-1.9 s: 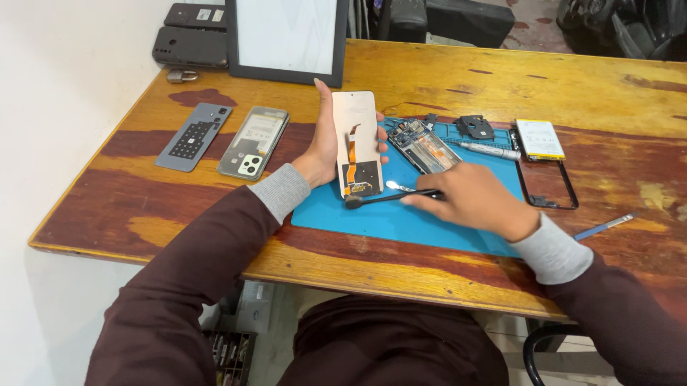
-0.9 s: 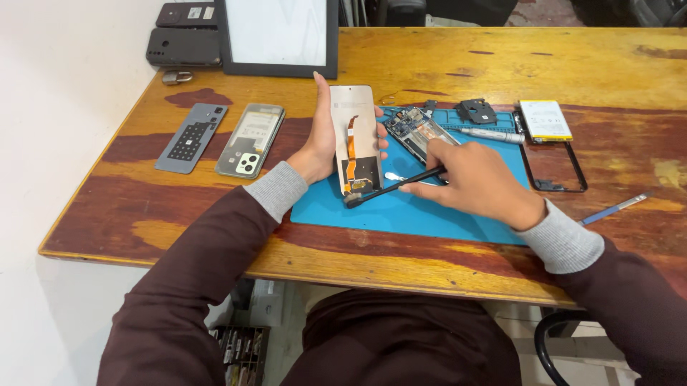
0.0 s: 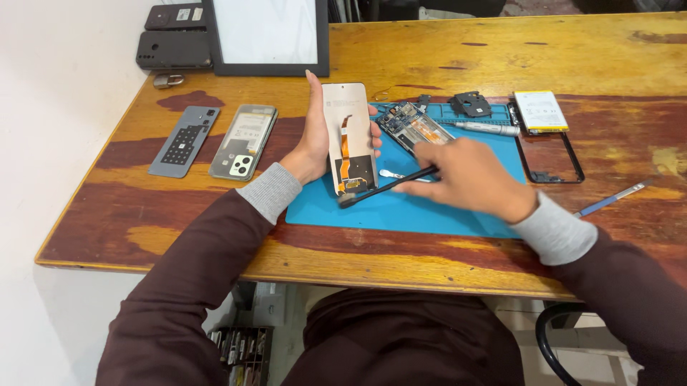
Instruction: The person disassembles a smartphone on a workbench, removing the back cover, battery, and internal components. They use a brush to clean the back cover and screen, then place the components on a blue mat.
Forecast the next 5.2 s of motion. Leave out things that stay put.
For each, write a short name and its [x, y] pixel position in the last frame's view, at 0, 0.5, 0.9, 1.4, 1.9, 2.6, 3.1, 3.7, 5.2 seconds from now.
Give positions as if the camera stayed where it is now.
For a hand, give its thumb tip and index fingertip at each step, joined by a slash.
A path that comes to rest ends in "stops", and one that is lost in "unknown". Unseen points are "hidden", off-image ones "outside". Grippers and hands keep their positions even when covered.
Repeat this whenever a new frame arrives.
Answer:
phone screen panel with orange flex cable: [349, 138] [350, 138] [352, 137] [350, 160] [336, 186] [344, 187] [347, 187] [347, 187] [336, 194]
black cleaning brush: [394, 183] [395, 182] [412, 175] [424, 174] [448, 158] [407, 184] [406, 185] [372, 203] [424, 186]
left hand: [304, 74]/[371, 112] [310, 74]/[375, 113] [314, 71]/[380, 111] [357, 97]/[368, 129] [387, 156]/[370, 165] [388, 183]/[374, 156] [390, 181]/[370, 161] [390, 173]/[366, 160] [387, 173]/[369, 179]
right hand: [401, 194]/[429, 173] [402, 194]/[433, 172] [417, 185]/[445, 163] [429, 186]/[466, 173] [455, 163]/[481, 159] [415, 194]/[443, 176] [416, 196]/[442, 178] [389, 204]/[402, 194] [436, 186]/[447, 184]

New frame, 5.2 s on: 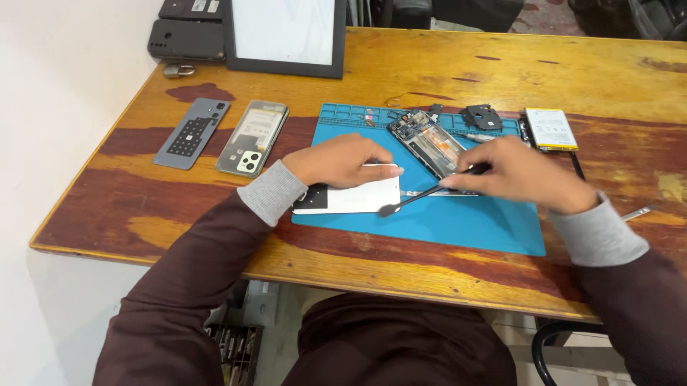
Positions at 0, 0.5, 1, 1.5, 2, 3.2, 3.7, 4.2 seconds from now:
phone screen panel with orange flex cable: [346, 192] [344, 200] [347, 198] [350, 188] [357, 124] [348, 122] stops
black cleaning brush: [435, 190] [444, 173] [444, 198] [458, 135] [432, 164] [428, 161] stops
left hand: [399, 174]/[379, 179] [402, 184]/[370, 191] [404, 180]/[362, 188] [376, 218]/[380, 166] [387, 113]/[384, 95] [330, 62]/[366, 100] [331, 59]/[367, 100] [362, 75]/[368, 94]
right hand: [447, 191]/[458, 190] [459, 171]/[468, 170] [452, 194]/[462, 190] [473, 141]/[481, 137] [443, 203]/[441, 189] [443, 194]/[440, 186] [451, 193]/[442, 184] [449, 195]/[441, 184]

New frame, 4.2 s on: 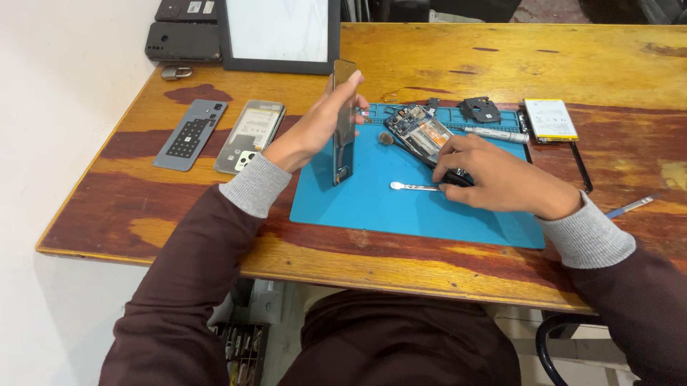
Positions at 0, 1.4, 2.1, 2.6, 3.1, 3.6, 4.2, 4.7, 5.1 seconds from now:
phone screen panel with orange flex cable: [343, 122] [325, 127] [320, 113] [317, 126] [313, 121] [312, 122] [315, 129] [319, 148] [323, 152]
black cleaning brush: [424, 160] [434, 153] [416, 146] [416, 150] [409, 151] [395, 157] [370, 208] [393, 187] [417, 197]
left hand: [356, 75]/[363, 95] [353, 105]/[309, 81] [345, 86]/[305, 66] [346, 107]/[309, 86] [342, 96]/[305, 78] [342, 97]/[305, 82] [345, 111]/[308, 88] [354, 132]/[315, 132] [358, 140]/[320, 120]
right hand: [447, 193]/[439, 182] [452, 170]/[437, 146] [428, 165]/[409, 142] [421, 163]/[408, 146] [407, 162]/[402, 148] [394, 166]/[383, 152] [384, 204]/[371, 198] [410, 190]/[402, 187] [429, 193]/[444, 205]

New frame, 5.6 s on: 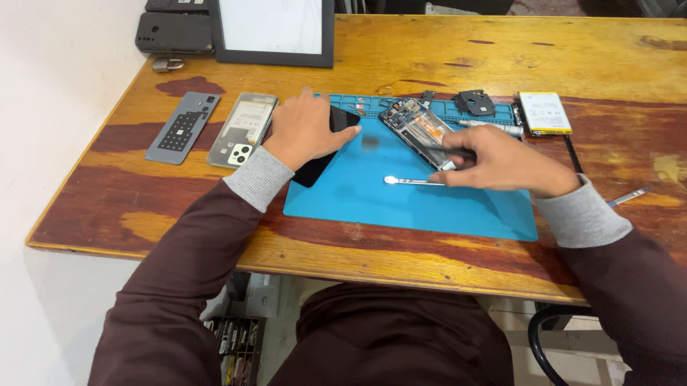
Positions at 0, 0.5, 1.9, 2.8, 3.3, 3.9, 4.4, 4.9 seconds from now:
black cleaning brush: [423, 147] [441, 94] [410, 141] [434, 154] [449, 142] [430, 133] [450, 126] [467, 124]
opened phone chassis with circuit board: [424, 132] [429, 131] [363, 53] [353, 56] [355, 60] [354, 71] [361, 94] [368, 101]
left hand: [357, 133]/[318, 113] [358, 131]/[322, 114] [322, 68]/[322, 64] [312, 65]/[318, 57] [314, 67]/[319, 61] [319, 71]/[320, 67] [333, 94]/[339, 89] [349, 113]/[352, 100]
right hand: [437, 182]/[454, 171] [435, 160]/[463, 130] [435, 196]/[439, 175] [441, 158]/[458, 174] [455, 147]/[480, 166] [432, 130]/[446, 154] [454, 125]/[464, 144] [473, 129]/[496, 157]

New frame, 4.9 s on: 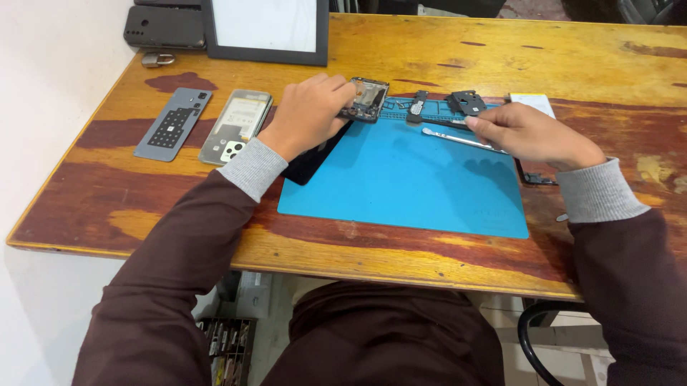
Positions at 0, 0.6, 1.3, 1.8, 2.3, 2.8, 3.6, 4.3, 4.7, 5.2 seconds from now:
black cleaning brush: [460, 125] [497, 136] [496, 159] [474, 141] [461, 156] [464, 182] [434, 131] [405, 151] [392, 164] [411, 165]
opened phone chassis with circuit board: [364, 100] [366, 99] [367, 102] [368, 98] [360, 93] [358, 93] [352, 86] [354, 87] [357, 93] [358, 90]
left hand: [344, 112]/[348, 99] [345, 115]/[346, 105] [348, 119]/[349, 108] [346, 111]/[346, 100] [344, 110]/[339, 96] [343, 107]/[337, 95] [334, 102]/[330, 90] [330, 100]/[335, 86] [338, 110]/[345, 93] [338, 112]/[345, 95]
right hand: [466, 130]/[488, 157] [499, 136]/[500, 152] [510, 156]/[491, 158] [485, 146]/[468, 146] [471, 165]/[450, 165] [478, 186]/[463, 188] [437, 137]/[426, 128] [408, 162]/[395, 151] [395, 172]/[385, 160] [407, 168]/[419, 173]

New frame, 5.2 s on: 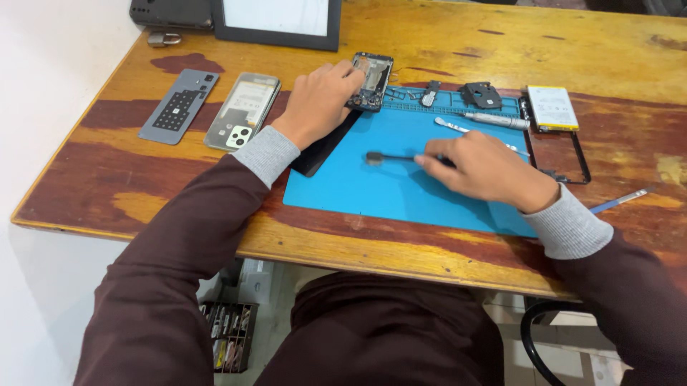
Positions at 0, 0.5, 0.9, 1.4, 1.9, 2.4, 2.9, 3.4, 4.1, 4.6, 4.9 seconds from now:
black cleaning brush: [420, 160] [405, 169] [385, 173] [349, 200] [336, 216] [404, 163] [463, 132] [473, 152] [482, 153] [494, 128] [495, 120]
opened phone chassis with circuit board: [368, 81] [368, 85] [368, 83] [360, 77] [360, 77] [361, 78] [382, 76] [391, 101] [392, 107] stops
left hand: [346, 103]/[354, 86] [346, 105]/[353, 85] [345, 104]/[353, 86] [334, 91]/[338, 77] [333, 91]/[337, 77] [339, 91]/[344, 77] [366, 99]/[363, 80] [377, 118]/[382, 106] [381, 139]/[385, 114] [395, 149]/[383, 118] [394, 148]/[384, 118]
right hand: [416, 163]/[427, 168] [404, 173]/[412, 170] [389, 180]/[384, 168] [357, 206]/[336, 195] [351, 209]/[324, 204] [407, 177]/[429, 181] [458, 144]/[473, 158] [472, 156]/[499, 177] [483, 158]/[499, 180] [493, 153]/[501, 156] [501, 143]/[506, 138]

